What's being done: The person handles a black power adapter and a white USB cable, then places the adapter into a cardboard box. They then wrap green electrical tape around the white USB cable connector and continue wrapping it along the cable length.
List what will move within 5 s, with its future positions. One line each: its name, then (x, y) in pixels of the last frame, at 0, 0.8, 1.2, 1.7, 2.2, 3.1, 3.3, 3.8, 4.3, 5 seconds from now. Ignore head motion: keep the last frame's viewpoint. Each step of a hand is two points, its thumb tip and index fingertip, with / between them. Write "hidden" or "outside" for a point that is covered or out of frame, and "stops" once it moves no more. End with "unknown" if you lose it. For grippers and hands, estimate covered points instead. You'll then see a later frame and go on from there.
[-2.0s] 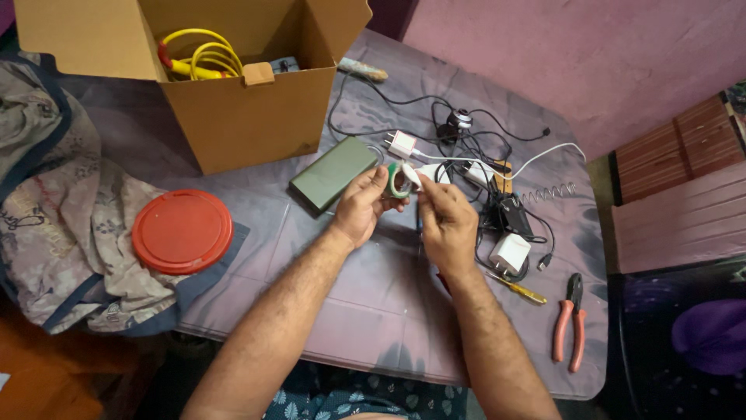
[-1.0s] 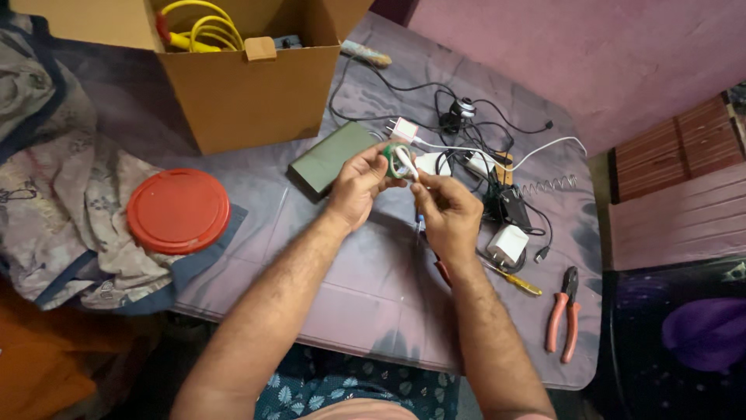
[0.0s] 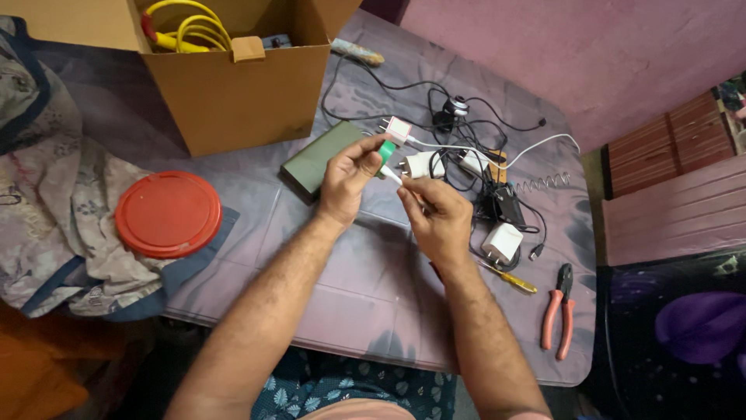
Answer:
green electrical tape roll: (386, 156) (388, 151) (399, 165) (410, 175) (397, 166) (395, 167) (388, 166) (396, 160) (384, 164) (382, 168)
white and orange toothbrush: (408, 189) (418, 186) (445, 180) (444, 184) (441, 179) (421, 179) (416, 181) (423, 177) (416, 180) (416, 179)
left hand: (379, 157)/(390, 139) (394, 172)/(377, 126) (404, 185)/(398, 137) (405, 188)/(407, 148) (396, 171)/(406, 161) (384, 166)/(394, 147) (381, 166)/(393, 146) (383, 162)/(397, 141) (395, 168)/(392, 136) (396, 169)/(395, 153)
right hand: (401, 191)/(406, 181) (413, 184)/(419, 176) (429, 174)/(435, 159) (423, 179)/(425, 173) (431, 177)/(435, 162) (419, 175)/(419, 164) (414, 180)/(416, 176) (420, 175)/(423, 164) (415, 180)/(416, 168) (414, 179)/(415, 167)

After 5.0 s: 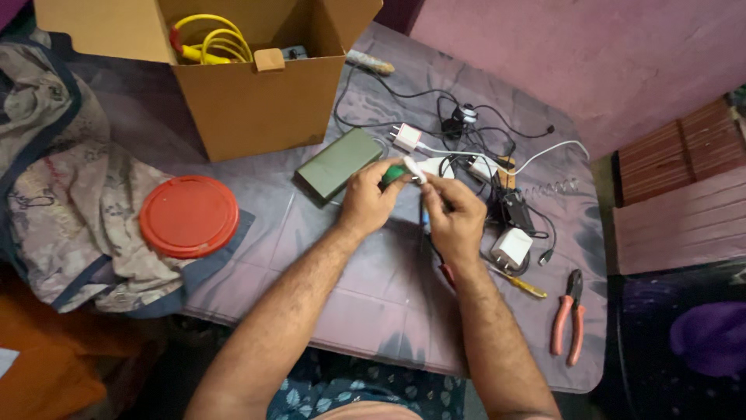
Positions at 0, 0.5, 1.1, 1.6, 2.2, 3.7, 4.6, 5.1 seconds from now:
green electrical tape roll: (394, 176) (393, 175) (390, 167) (394, 162) (390, 166) (392, 154) (383, 150) (380, 175)
white and orange toothbrush: (428, 187) (434, 201) (419, 187) (419, 186) (414, 186) (416, 185) (419, 187) (403, 195)
left hand: (408, 177)/(406, 161) (396, 165)/(405, 165) (399, 173)/(388, 165) (388, 161)/(395, 154) (404, 177)/(393, 156) (388, 159)/(388, 142) (368, 148)/(385, 135) (355, 147)/(396, 163)
right hand: (426, 186)/(427, 175) (441, 181)/(430, 169) (422, 191)/(418, 182) (421, 191)/(418, 183) (416, 191)/(411, 183) (419, 193)/(417, 185) (422, 193)/(418, 183) (405, 200)/(400, 187)

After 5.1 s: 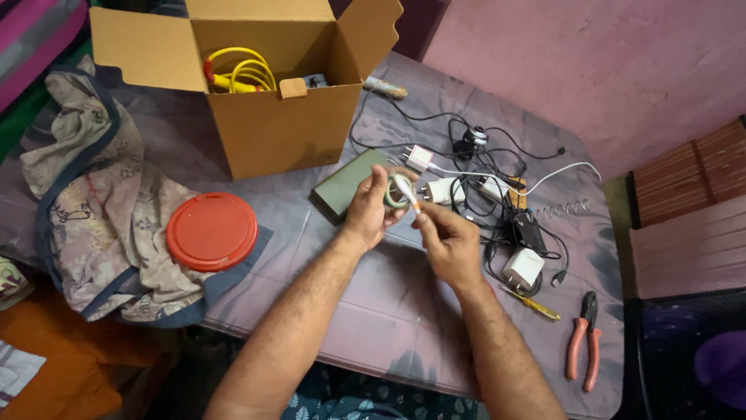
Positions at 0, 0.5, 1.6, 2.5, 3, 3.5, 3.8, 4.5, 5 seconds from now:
green electrical tape roll: (396, 191) (388, 196) (390, 184) (387, 179) (390, 184) stops
white and orange toothbrush: (418, 211) (413, 214) (412, 218) (423, 206) (421, 213) (424, 211) (436, 204) (454, 190) (451, 194)
left hand: (372, 165)/(411, 180) (352, 167)/(400, 196) (367, 161)/(404, 172) (366, 163)/(394, 166) (373, 165)/(397, 173) (375, 166)/(398, 173) (382, 169)/(404, 177) (365, 159)/(405, 178) (368, 162)/(397, 174)
right hand: (420, 216)/(416, 204) (417, 221)/(416, 209) (417, 219)/(409, 217) (426, 216)/(429, 203) (423, 219)/(427, 208) (427, 217)/(428, 209) (435, 210)/(443, 199) (456, 195)/(459, 191) (450, 200)/(454, 191)

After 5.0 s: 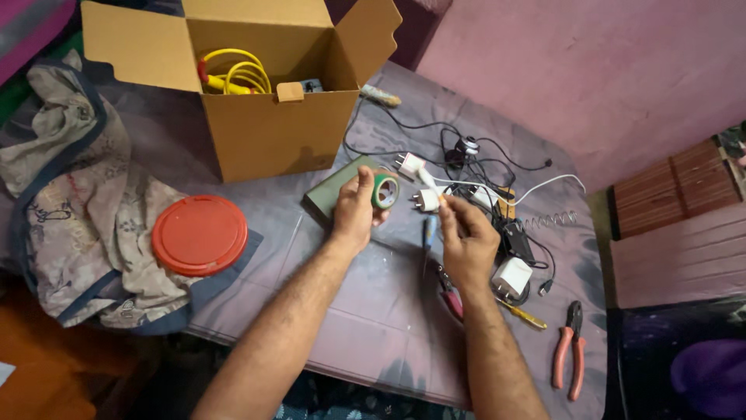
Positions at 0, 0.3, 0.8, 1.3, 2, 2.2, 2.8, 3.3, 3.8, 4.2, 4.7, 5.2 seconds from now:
green electrical tape roll: (386, 192) (390, 191) (390, 199) (391, 194) (391, 197) (392, 197) (387, 192) (389, 194) (389, 194) (389, 191) (395, 184) (390, 178)
white and orange toothbrush: (443, 201) (414, 218) (417, 213) (419, 214) (418, 212) (419, 212) (419, 218) (418, 217) (421, 215) (458, 202) (432, 204) (422, 210)
left hand: (362, 167)/(391, 180) (366, 169)/(393, 184) (367, 169)/(396, 187) (367, 165)/(395, 185) (367, 165)/(395, 194) (365, 164)/(396, 190) (358, 165)/(393, 185) (361, 165)/(395, 189) (362, 166)/(393, 185) (368, 164)/(395, 179) (373, 169)/(395, 181) (370, 166)/(392, 174)
right hand: (443, 207)/(446, 198) (414, 221)/(415, 211) (418, 217)/(422, 208) (420, 218)/(421, 208) (420, 217)/(421, 206) (420, 215)/(421, 206) (423, 219)/(420, 211) (422, 220)/(420, 213) (423, 219)/(422, 209) (455, 210)/(455, 192) (432, 210)/(434, 196) (424, 217)/(426, 202)

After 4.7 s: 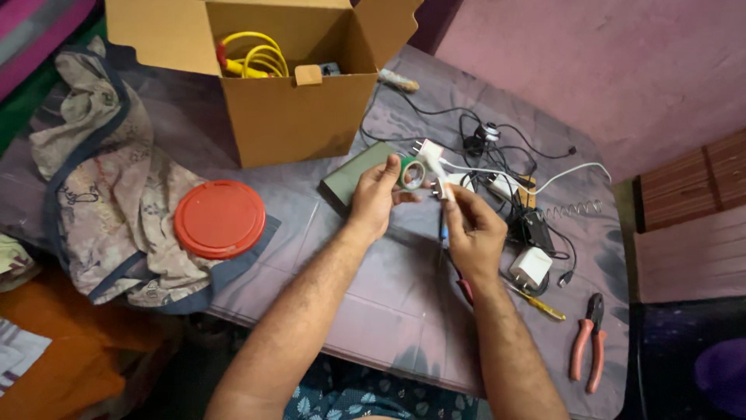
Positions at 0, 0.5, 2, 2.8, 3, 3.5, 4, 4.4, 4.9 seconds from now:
white and orange toothbrush: (449, 194) (439, 200) (436, 201) (457, 193) (457, 191) (448, 196) (460, 183) (452, 189) (453, 190)
left hand: (390, 158)/(411, 171) (387, 155)/(408, 163) (387, 157)/(397, 156) (396, 165)/(403, 153) (399, 171)/(416, 162) (408, 166)/(412, 148) (423, 183)/(407, 139) (421, 183)/(402, 137) (426, 187)/(406, 141)
right hand: (450, 200)/(451, 186) (440, 207)/(443, 192) (437, 211)/(439, 197) (459, 200)/(462, 190) (458, 198)/(464, 191) (451, 202)/(452, 192) (463, 193)/(468, 185) (452, 198)/(462, 186) (452, 197)/(463, 188)

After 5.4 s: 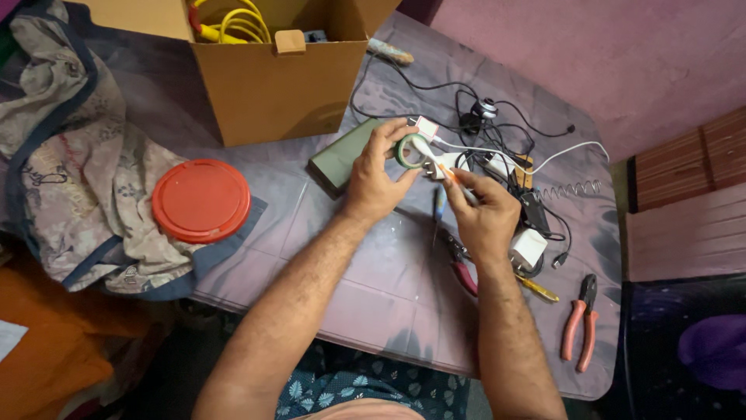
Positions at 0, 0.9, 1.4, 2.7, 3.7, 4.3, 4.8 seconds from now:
green electrical tape roll: (411, 150) (416, 151) (406, 142) (400, 139) (401, 148) (409, 152) (412, 149)
white and orange toothbrush: (448, 173) (455, 174) (445, 180) (438, 185) (433, 191) (453, 173) (443, 178)
left hand: (421, 169)/(403, 121) (433, 172)/(412, 129) (399, 141)/(411, 123) (387, 135)/(402, 119) (391, 145)/(392, 131) (395, 144)/(401, 130) (405, 150)/(415, 133)
right hand: (449, 181)/(457, 171) (455, 177)/(462, 170) (446, 185)/(453, 177) (438, 190)/(446, 179) (432, 196)/(435, 189) (450, 180)/(463, 179) (449, 182)/(452, 185)

